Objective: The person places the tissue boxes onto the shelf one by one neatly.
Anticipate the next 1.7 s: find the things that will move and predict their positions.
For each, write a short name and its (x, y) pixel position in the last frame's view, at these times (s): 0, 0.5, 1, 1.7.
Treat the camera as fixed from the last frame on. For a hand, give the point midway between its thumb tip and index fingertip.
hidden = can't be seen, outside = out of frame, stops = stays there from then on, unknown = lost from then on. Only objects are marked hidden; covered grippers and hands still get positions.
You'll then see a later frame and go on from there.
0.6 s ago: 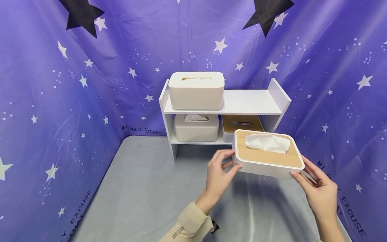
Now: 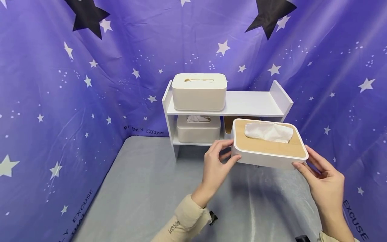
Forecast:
white tissue box with wooden lid: (269, 143) (269, 133) (266, 124) (262, 111)
left hand: (242, 149) (241, 139) (239, 130) (236, 117)
right hand: (305, 156) (306, 145) (302, 135) (294, 117)

